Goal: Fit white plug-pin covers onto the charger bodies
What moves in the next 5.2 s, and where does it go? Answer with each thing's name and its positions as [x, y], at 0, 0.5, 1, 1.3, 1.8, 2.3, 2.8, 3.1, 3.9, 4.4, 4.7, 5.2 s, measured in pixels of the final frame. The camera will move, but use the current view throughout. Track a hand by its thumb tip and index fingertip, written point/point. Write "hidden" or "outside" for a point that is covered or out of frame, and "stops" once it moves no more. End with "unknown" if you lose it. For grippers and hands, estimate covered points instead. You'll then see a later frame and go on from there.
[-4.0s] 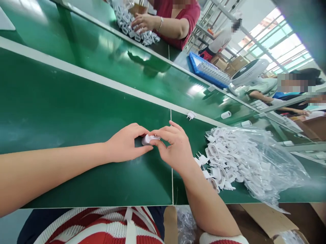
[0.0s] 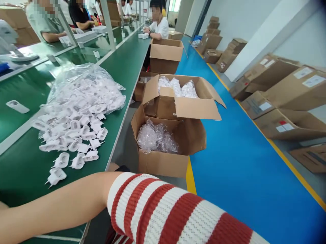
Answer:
white charger body: [18, 106] [18, 106] [18, 106] [18, 106] [18, 106] [17, 164] [17, 243] [38, 225] [35, 229] [31, 236] [30, 239] outside

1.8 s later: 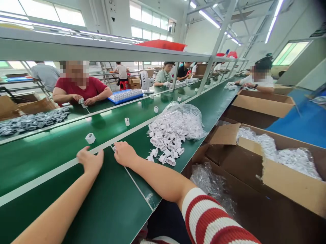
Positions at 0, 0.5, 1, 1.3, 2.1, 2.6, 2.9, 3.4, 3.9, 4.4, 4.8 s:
white charger body: [90, 138] [96, 154] [104, 178] [104, 178] [104, 178] [103, 180] [103, 181] [102, 182] stops
white plug-pin cover: [115, 146] [114, 149] [104, 160] [104, 159] [104, 163] [99, 176] [102, 177] [101, 178] [100, 179] stops
right hand: [116, 151]/[115, 146] [115, 150]/[113, 148] [103, 159]/[105, 156] [102, 160]/[103, 155] [102, 168]/[100, 157] [102, 174]/[91, 174] [104, 173]/[98, 176] [104, 175]/[98, 177] [103, 175]/[97, 178] [104, 175]/[99, 180] [103, 174]/[99, 181]

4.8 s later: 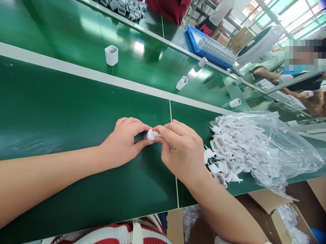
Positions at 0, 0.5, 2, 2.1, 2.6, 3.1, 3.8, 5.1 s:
white charger body: [147, 136] [149, 137] [152, 137] [152, 137] [152, 137] [148, 99] [22, 3] [22, 3]
white plug-pin cover: [152, 135] [153, 135] [155, 133] [155, 133] [155, 133] [149, 92] outside outside
white charger body: [112, 55] [112, 55] [112, 55] [112, 55] [112, 55] [112, 55] [112, 55] [158, 142]
white charger body: [182, 83] [182, 83] [157, 69] [161, 71] [172, 109] stops
white plug-pin cover: hidden hidden [202, 133] [202, 134] [206, 140] [232, 147] [231, 131] [164, 141]
left hand: [153, 141]/[152, 135] [155, 142]/[154, 135] [162, 78]/[159, 69] [166, 82]/[164, 72] [161, 102]/[169, 81] [147, 104]/[144, 95] [158, 103]/[164, 79] [163, 146]/[159, 139]
right hand: [164, 134]/[153, 135] [162, 134]/[152, 134] [191, 132]/[194, 124] [190, 133]/[194, 125] [190, 138]/[197, 131] [207, 133]/[201, 125] [215, 117]/[195, 119] [166, 138]/[160, 137]

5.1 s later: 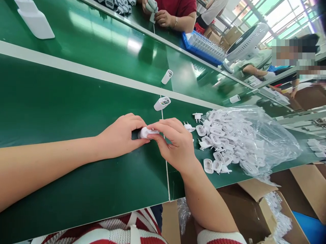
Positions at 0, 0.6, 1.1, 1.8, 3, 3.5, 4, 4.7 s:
white charger body: [143, 134] [142, 135] [121, 48] [110, 40] [110, 40] [110, 40] hidden hidden
white plug-pin cover: [148, 132] [147, 133] [122, 40] [107, 26] [107, 26] hidden hidden hidden
white charger body: [167, 77] [167, 77] [167, 77] [153, 64] [143, 133] stops
white plug-pin cover: hidden hidden [194, 135] [216, 115] [148, 129] [148, 127] [144, 128] [144, 128]
left hand: [151, 140]/[149, 134] [152, 142]/[151, 133] [134, 51]/[118, 52] [152, 74]/[147, 61] [154, 138]/[151, 135] stops
right hand: [153, 131]/[148, 131] [151, 131]/[146, 128] [186, 140]/[185, 133] [207, 112]/[199, 108] [154, 130]/[151, 128] [155, 130]/[154, 129] [154, 131]/[151, 129] [154, 129]/[151, 129]

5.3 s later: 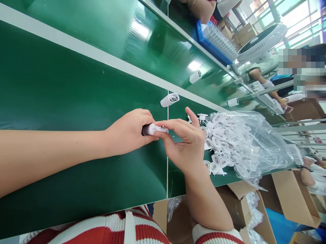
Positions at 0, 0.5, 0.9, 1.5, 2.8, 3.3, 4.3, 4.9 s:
white charger body: [170, 100] [170, 100] [170, 100] [165, 130] [159, 130] [158, 130] [167, 101] [134, 45]
white charger body: [149, 130] [140, 46] [114, 7] [114, 7] [114, 7] [114, 7] hidden hidden
white plug-pin cover: [155, 129] [141, 37] outside outside hidden hidden hidden hidden
white plug-pin cover: hidden [196, 117] [204, 112] [204, 123] [170, 129] [167, 129] [168, 95] [120, 23]
left hand: [161, 136]/[154, 135] [149, 60]/[137, 50] [161, 68]/[154, 30] [167, 140]/[168, 125] [166, 136]/[166, 132] [165, 136]/[164, 133] [165, 108]/[160, 99] [152, 12]/[125, 11]
right hand: [163, 128]/[155, 128] [191, 122]/[195, 114] [198, 116]/[198, 108] [204, 119]/[195, 116] [173, 128]/[168, 124] [172, 128]/[166, 126] [173, 126]/[190, 106] [198, 119]/[203, 110]

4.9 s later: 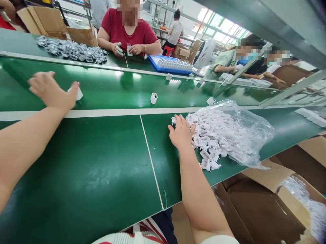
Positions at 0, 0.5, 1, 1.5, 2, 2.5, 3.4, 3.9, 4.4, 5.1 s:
white charger body: [85, 115] [40, 97] [40, 97] hidden hidden hidden hidden hidden hidden hidden
white plug-pin cover: [80, 107] [32, 86] hidden hidden hidden hidden hidden hidden hidden hidden
white charger body: [78, 94] [126, 137] [138, 149] [136, 149] [132, 150] [132, 150] [128, 151] [128, 152] [117, 143] outside
white plug-pin cover: [174, 121] [154, 130] [143, 138] [134, 144] [130, 148] [129, 148] [128, 150] [127, 151] [114, 139] outside
left hand: [96, 95]/[90, 92] [133, 138]/[133, 129] [142, 157]/[139, 149] [140, 155]/[139, 151] [140, 155]/[140, 151] [140, 155]/[138, 153] [140, 155]/[138, 153] [141, 155]/[137, 155] [127, 143]/[125, 137] [23, 88]/[7, 89]
right hand: [172, 127]/[174, 119] [155, 135]/[153, 130] [146, 140]/[146, 136] [141, 145]/[138, 141] [140, 147]/[135, 145] [140, 146]/[135, 145] [142, 148]/[135, 146] [138, 147]/[135, 148] unknown

